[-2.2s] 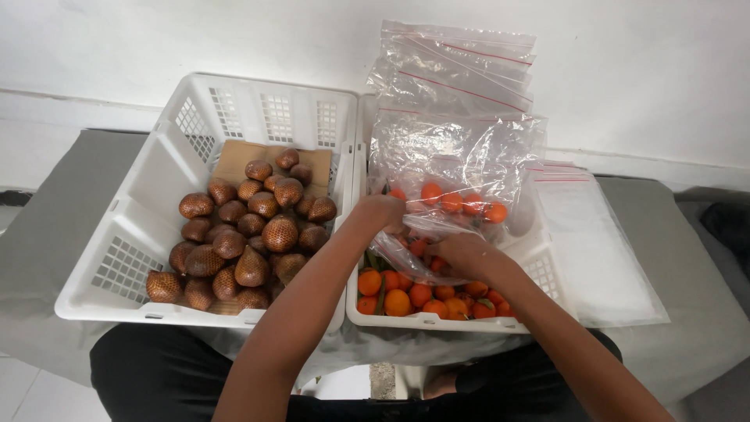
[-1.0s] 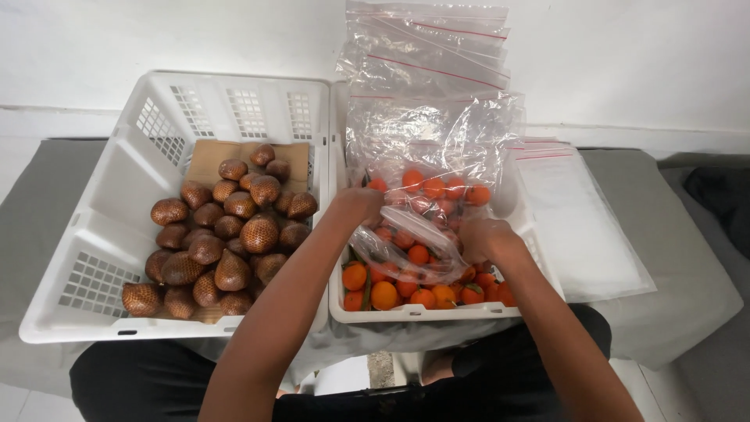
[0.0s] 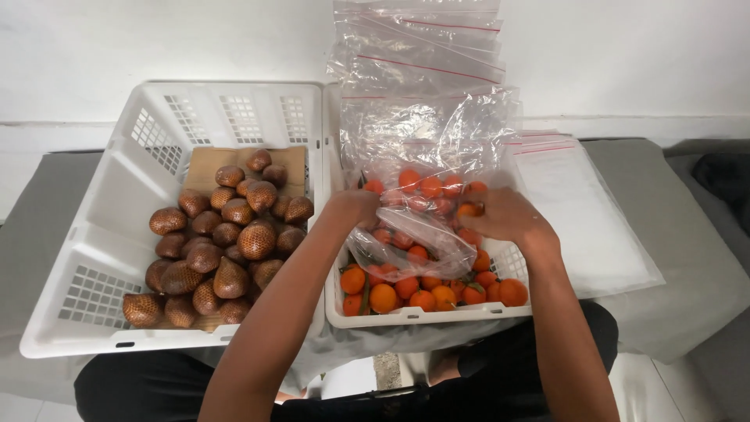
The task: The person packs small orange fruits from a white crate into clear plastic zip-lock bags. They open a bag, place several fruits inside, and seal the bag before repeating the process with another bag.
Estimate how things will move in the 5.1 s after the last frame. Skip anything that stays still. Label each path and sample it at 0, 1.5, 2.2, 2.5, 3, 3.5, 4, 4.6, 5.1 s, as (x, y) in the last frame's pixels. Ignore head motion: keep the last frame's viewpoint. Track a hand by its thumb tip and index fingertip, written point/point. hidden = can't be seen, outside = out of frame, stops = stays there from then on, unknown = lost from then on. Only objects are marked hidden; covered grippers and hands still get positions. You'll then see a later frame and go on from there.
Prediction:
small orange fruit: (469, 212) (402, 252) (402, 254) (402, 254) (402, 254) (402, 254) (402, 254) (402, 254) hidden
small orange fruit: hidden hidden hidden hidden hidden hidden (470, 215) (453, 181) (385, 241)
right hand: (456, 221)/(464, 212) (400, 269)/(385, 248) (468, 223)/(478, 230) (468, 239)/(473, 244) (474, 244)/(478, 248) (476, 244)/(480, 245) (458, 227)/(475, 214) (448, 199)/(450, 165) (381, 265)/(387, 235)

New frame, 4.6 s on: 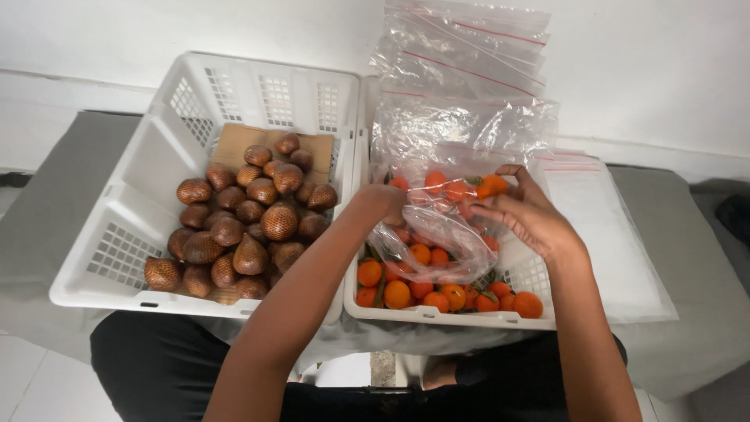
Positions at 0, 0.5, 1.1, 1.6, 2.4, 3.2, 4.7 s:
small orange fruit: (493, 186) (411, 237) hidden hidden hidden hidden hidden
small orange fruit: (369, 272) (369, 272) (369, 272) (369, 272) (379, 271) (393, 226) hidden
left hand: (406, 224)/(400, 208) (388, 224)/(405, 211) (388, 226)/(406, 210) (385, 227)/(405, 210) (393, 224)/(410, 199) (387, 208)/(392, 207) (390, 207)/(395, 199)
right hand: (487, 203)/(492, 170) (405, 261)/(414, 232) (403, 259)/(393, 235) (411, 252)/(409, 248) (373, 293)/(373, 265) (386, 243)/(397, 202) (468, 267)/(485, 235)

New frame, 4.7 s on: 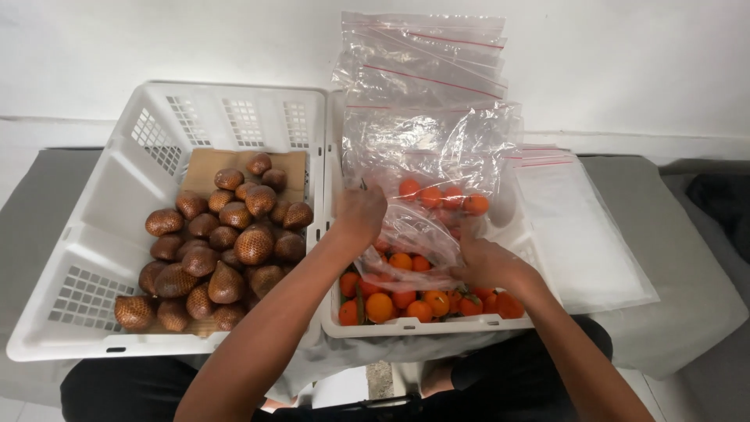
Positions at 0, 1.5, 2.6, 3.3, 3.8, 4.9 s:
clear zip-lock bag with red seal: (412, 244) (438, 208) (431, 228) (431, 227) (433, 234) (416, 203)
left hand: (364, 219)/(368, 211) (378, 120)/(358, 122) (411, 247)/(408, 246) (406, 247)/(404, 245) (412, 254)/(397, 174) (363, 156)/(367, 155)
right hand: (443, 274)/(457, 240) (596, 159)/(601, 170) (415, 248)/(418, 248) (419, 249)/(420, 249) (452, 245)/(445, 251) (462, 190)/(453, 152)

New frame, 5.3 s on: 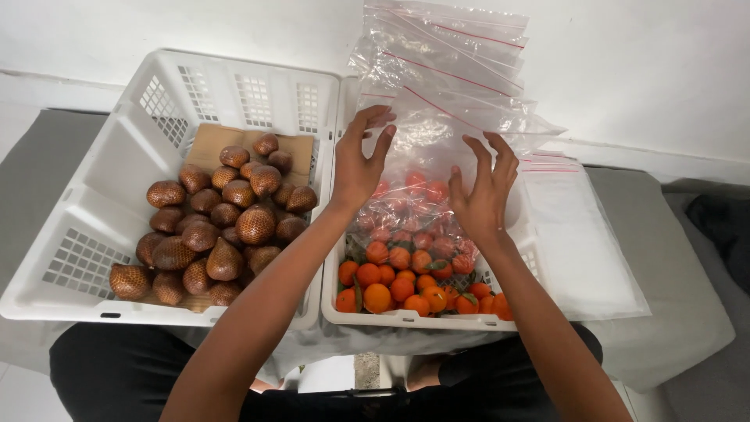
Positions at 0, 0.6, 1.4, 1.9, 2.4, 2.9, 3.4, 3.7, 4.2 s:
clear zip-lock bag with red seal: (424, 193) (432, 207) (429, 216) stops
left hand: (392, 127)/(388, 109) (433, 163)/(434, 158) (430, 180)/(428, 178) (422, 167)/(423, 165) (429, 179)/(426, 173) (426, 181)/(424, 177) (417, 191)/(415, 186) (405, 207)/(404, 204) (405, 210)/(400, 204)
right hand: (457, 170)/(465, 139) (447, 169)/(475, 146) (439, 180)/(442, 175) (443, 173)/(445, 170) (443, 174)/(445, 175) (437, 184)/(442, 181) (433, 195)/(432, 188) (430, 210)/(424, 204) (421, 212)/(420, 209)

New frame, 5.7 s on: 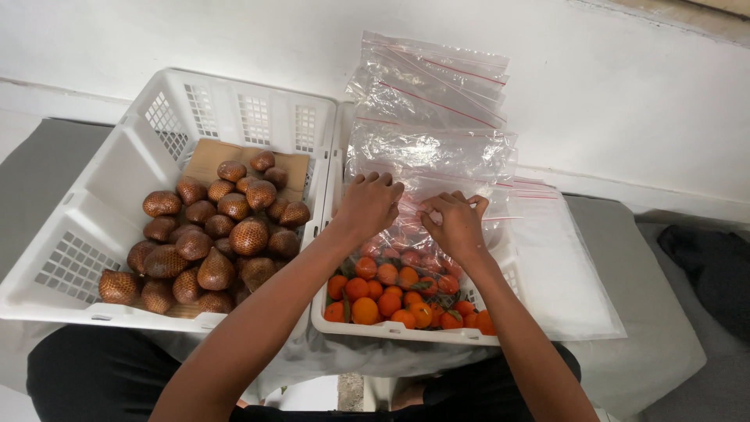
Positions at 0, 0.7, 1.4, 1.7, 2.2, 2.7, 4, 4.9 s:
left hand: (393, 206)/(396, 198) (401, 211)/(404, 202) (397, 202)/(395, 192) (407, 213)/(407, 205) (407, 211)/(408, 204) (399, 203)/(403, 198) (405, 196)/(406, 194) (400, 194)/(396, 191)

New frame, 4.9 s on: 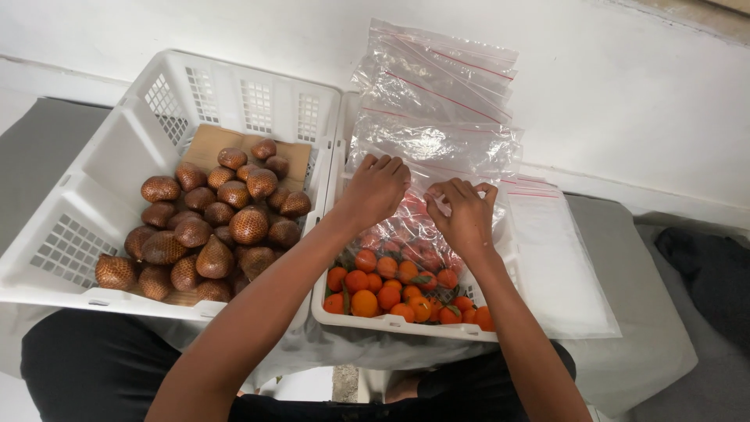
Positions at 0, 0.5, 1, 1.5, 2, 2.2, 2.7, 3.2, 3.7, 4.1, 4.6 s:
left hand: (404, 187)/(400, 184) (412, 195)/(409, 182) (410, 196)/(410, 188) (392, 170)/(394, 164) (412, 189)/(408, 187) (411, 191)/(410, 187) (411, 193)/(411, 189) (411, 187)/(410, 183) (414, 181)/(408, 184) (413, 174)/(407, 176) (404, 164)/(401, 166)
right hand: (430, 196)/(432, 194) (433, 198)/(434, 195) (427, 198)/(426, 196) (464, 185)/(464, 184) (422, 196)/(426, 192) (423, 197)/(426, 193) (423, 198)/(424, 192) (425, 194)/(427, 193) (418, 191)/(422, 190) (425, 187)/(429, 187) (427, 188)/(433, 188)

